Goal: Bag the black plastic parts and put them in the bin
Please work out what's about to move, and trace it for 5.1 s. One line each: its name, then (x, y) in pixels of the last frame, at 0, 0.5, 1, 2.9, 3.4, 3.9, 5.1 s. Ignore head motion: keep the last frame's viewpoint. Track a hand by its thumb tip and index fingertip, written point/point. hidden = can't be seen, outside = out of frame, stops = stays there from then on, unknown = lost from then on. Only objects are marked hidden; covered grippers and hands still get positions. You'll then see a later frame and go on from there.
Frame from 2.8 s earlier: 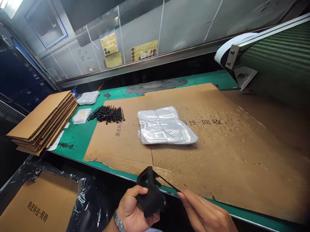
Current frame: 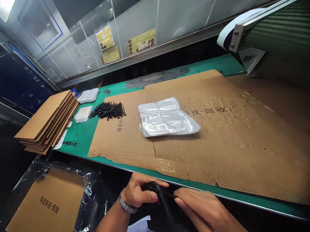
black plastic housing: (162, 205) (155, 201) (161, 209) (159, 198) (152, 193) (159, 198) (145, 179)
thin black rod tool: (169, 195) (173, 200) (179, 207) (167, 187) hidden hidden (191, 147)
left hand: (158, 196)/(168, 187) (149, 190)/(160, 180) (159, 207)/(167, 188) (158, 184)/(157, 174) (152, 179)/(153, 174) (155, 188)/(152, 171) (151, 177)/(156, 173)

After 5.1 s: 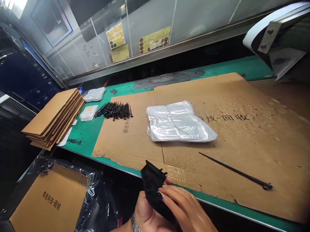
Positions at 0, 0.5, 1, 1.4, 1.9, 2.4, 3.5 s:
black plastic housing: (156, 189) (174, 162) (177, 161) stops
clear plastic bag: hidden hidden (177, 125) (177, 124) (171, 124) (171, 158) (187, 177)

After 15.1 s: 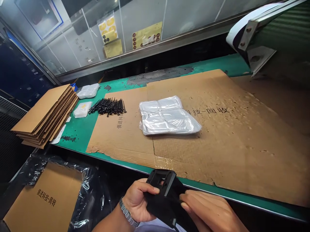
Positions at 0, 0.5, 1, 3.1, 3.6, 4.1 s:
thin black rod tool: hidden hidden (186, 187) (166, 184) hidden hidden
black plastic housing: (164, 195) (160, 193) (167, 198) (161, 193) (154, 188) (157, 195)
left hand: (159, 192)/(166, 186) (156, 190)/(162, 185) (167, 206)/(174, 189) (162, 187)/(159, 163) (154, 176)/(151, 160) (155, 189)/(158, 168)

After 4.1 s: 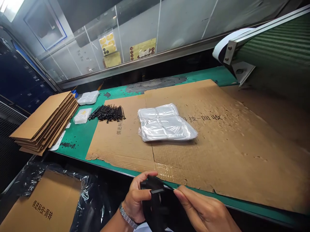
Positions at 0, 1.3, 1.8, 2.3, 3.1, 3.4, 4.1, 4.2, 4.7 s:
black plastic housing: (157, 203) (156, 166) (165, 158) (166, 160) stops
clear plastic bag: hidden hidden hidden (164, 124) (160, 124) (158, 124) (160, 156) (164, 158) (163, 165)
left hand: (155, 197)/(157, 175) (150, 179)/(159, 174) unknown

